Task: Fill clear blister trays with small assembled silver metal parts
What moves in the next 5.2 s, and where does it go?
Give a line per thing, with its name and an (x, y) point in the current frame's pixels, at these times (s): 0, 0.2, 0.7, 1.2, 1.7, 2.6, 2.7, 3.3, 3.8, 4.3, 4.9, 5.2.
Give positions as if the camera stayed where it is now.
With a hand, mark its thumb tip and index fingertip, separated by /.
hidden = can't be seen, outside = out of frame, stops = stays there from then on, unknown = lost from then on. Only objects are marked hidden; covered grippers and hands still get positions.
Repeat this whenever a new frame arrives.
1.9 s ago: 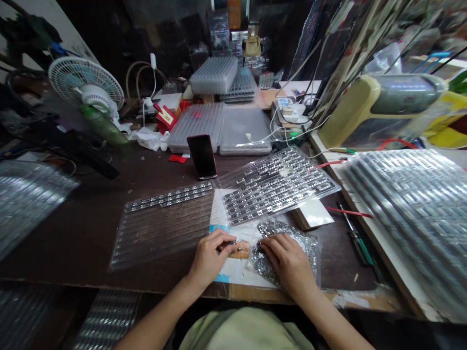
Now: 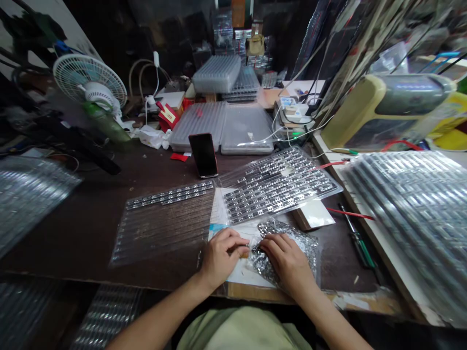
small silver metal part: hidden hidden hidden hidden hidden (238, 247) (238, 248) (236, 244) (231, 239) (228, 238) hidden hidden
left hand: (245, 245)/(249, 242) (249, 249)/(253, 246) (248, 251)/(252, 250) (208, 189)/(208, 189) (229, 194)/(228, 194) (235, 246)/(240, 243) (237, 248)/(241, 244) (234, 244)/(238, 242) (230, 239)/(234, 238) (229, 236)/(233, 235) (248, 249)/(252, 247) (247, 250)/(252, 250)
right hand: (263, 247)/(260, 247) (266, 245)/(262, 245) (271, 244)/(262, 241) (239, 246)/(237, 248) (240, 249)/(235, 247) (269, 243)/(265, 242) (271, 243)/(265, 242) (246, 245)/(245, 247) (248, 247)/(241, 240) (264, 251)/(256, 244) (268, 245)/(263, 244) (270, 245)/(260, 240)

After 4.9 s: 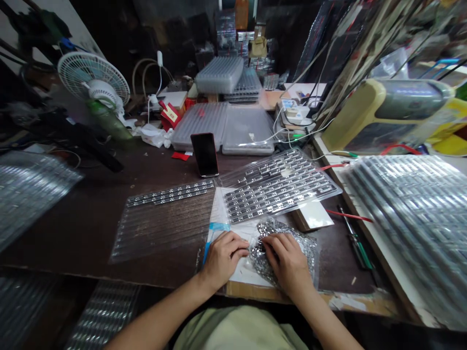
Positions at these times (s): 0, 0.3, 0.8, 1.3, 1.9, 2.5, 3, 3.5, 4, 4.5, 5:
small silver metal part: hidden hidden hidden hidden (220, 235) (236, 247) (237, 246) (229, 237) (234, 236) hidden hidden
left hand: (247, 248)/(251, 246) (246, 249)/(251, 249) (210, 187)/(210, 188) (229, 193)/(228, 194) (223, 237)/(226, 233) (238, 247)/(241, 243) (234, 243)/(238, 242) (229, 237)/(232, 236) (236, 236)/(240, 235) (247, 248)/(251, 247) (230, 212)/(232, 211)
right hand: (267, 244)/(261, 243) (268, 244)/(259, 239) (244, 247)/(242, 248) (239, 246)/(235, 245) (258, 250)/(246, 240) (267, 240)/(263, 240) (250, 244)/(250, 246) (243, 246)/(236, 239) (264, 248)/(258, 248) (271, 244)/(267, 246) (254, 247)/(253, 249)

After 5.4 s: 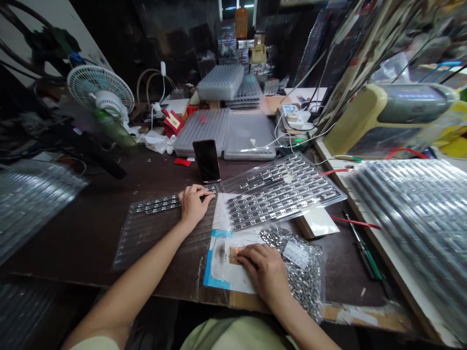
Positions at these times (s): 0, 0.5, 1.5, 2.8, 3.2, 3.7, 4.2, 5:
small silver metal part: hidden hidden (239, 257) (229, 240) hidden hidden hidden hidden
left hand: (212, 195)/(211, 194) (231, 196)/(230, 199) (240, 257)/(245, 252) (231, 241)/(235, 240) (250, 256)/(254, 253) (250, 259)/(254, 258) (218, 194)/(217, 193) (224, 201)/(224, 200)
right hand: (241, 255)/(239, 257) (248, 254)/(241, 246) (268, 248)/(260, 243) (270, 258)/(257, 251) (270, 251)/(265, 250) (271, 251)/(264, 246) (257, 259)/(251, 257) (244, 255)/(242, 256)

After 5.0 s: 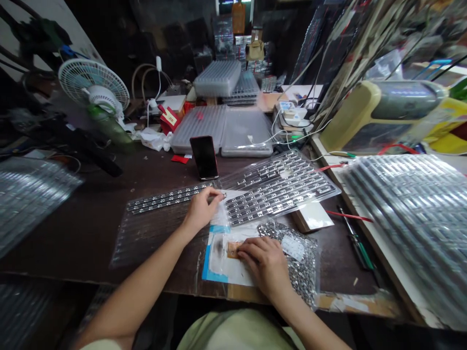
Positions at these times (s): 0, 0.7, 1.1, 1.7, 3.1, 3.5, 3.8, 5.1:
small silver metal part: (223, 195) (230, 241) (237, 250) (238, 249) hidden hidden hidden hidden
left hand: (222, 196)/(223, 195) (229, 242)/(234, 240) (236, 250)/(241, 246) (236, 246)/(241, 244) (247, 251)/(252, 248) (243, 246)/(248, 245) (213, 197)/(214, 196) (228, 195)/(228, 197)
right hand: (242, 249)/(241, 250) (270, 254)/(258, 248) (271, 241)/(265, 241) (253, 246)/(249, 246) (268, 244)/(266, 248) (271, 245)/(262, 240) (264, 248)/(256, 247) (238, 248)/(235, 248)

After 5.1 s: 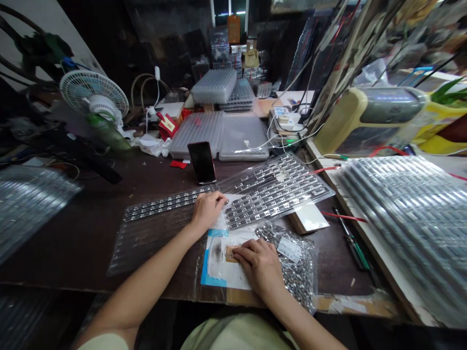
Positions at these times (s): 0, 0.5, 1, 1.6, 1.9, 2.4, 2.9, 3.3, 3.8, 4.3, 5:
small silver metal part: (226, 201) (215, 240) (235, 253) (236, 254) (225, 243) (227, 244) (226, 240) hidden hidden hidden (181, 209)
left hand: (225, 199)/(225, 201) (219, 242)/(220, 238) (234, 253)/(238, 247) (237, 254)/(241, 250) (227, 244)/(230, 242) (227, 243)/(231, 242) (227, 241)/(231, 239) (246, 253)/(250, 250) (245, 255)/(250, 253) (195, 205)/(197, 204) (229, 200)/(229, 199)
right hand: (236, 251)/(233, 251) (268, 256)/(258, 249) (258, 246)/(256, 244) (259, 247)/(251, 245) (240, 251)/(239, 254) (236, 251)/(233, 246) (260, 251)/(257, 250) (264, 248)/(257, 244) (263, 248)/(257, 245) (242, 252)/(241, 254) (254, 251)/(245, 242)

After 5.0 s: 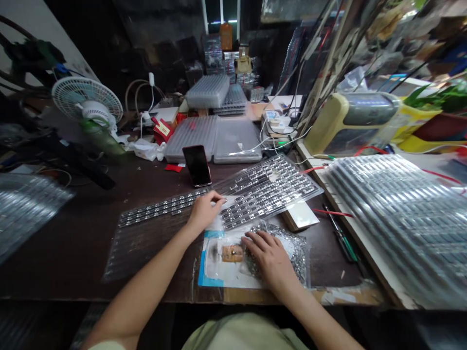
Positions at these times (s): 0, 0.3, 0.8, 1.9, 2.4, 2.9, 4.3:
small silver metal part: (224, 199) (216, 232) (233, 253) (224, 242) (238, 246) hidden (166, 216)
left hand: (224, 201)/(224, 201) (215, 233)/(217, 229) (231, 252)/(235, 248) (224, 243)/(227, 241) (238, 247)/(242, 244) (242, 254)/(246, 251) (213, 224)/(217, 220)
right hand: (249, 250)/(240, 242) (257, 252)/(253, 250) (260, 241)/(256, 240) (253, 256)/(243, 248) (258, 244)/(254, 247) (257, 244)/(250, 241) (259, 255)/(253, 251)

